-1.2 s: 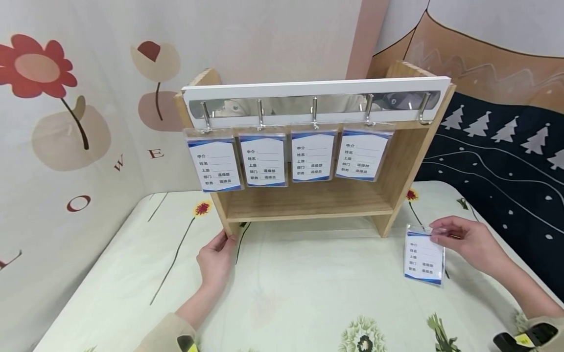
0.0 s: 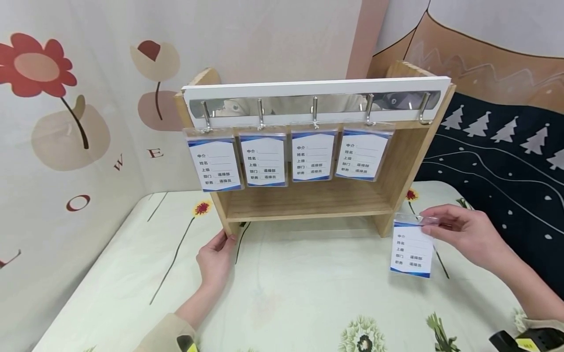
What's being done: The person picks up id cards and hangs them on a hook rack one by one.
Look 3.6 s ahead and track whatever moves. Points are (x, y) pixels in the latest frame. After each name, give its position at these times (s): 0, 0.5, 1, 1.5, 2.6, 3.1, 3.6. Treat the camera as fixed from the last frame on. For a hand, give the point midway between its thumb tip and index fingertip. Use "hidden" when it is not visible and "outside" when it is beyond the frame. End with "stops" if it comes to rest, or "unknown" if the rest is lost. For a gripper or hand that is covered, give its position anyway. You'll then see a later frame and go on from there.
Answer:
blue and white ID card in clear holder: (412, 247) (405, 246) (403, 225) (410, 197) (421, 158) (421, 163) (412, 156)
right hand: (417, 222) (408, 221) (407, 204) (420, 173) (437, 126) (431, 127) (423, 125)

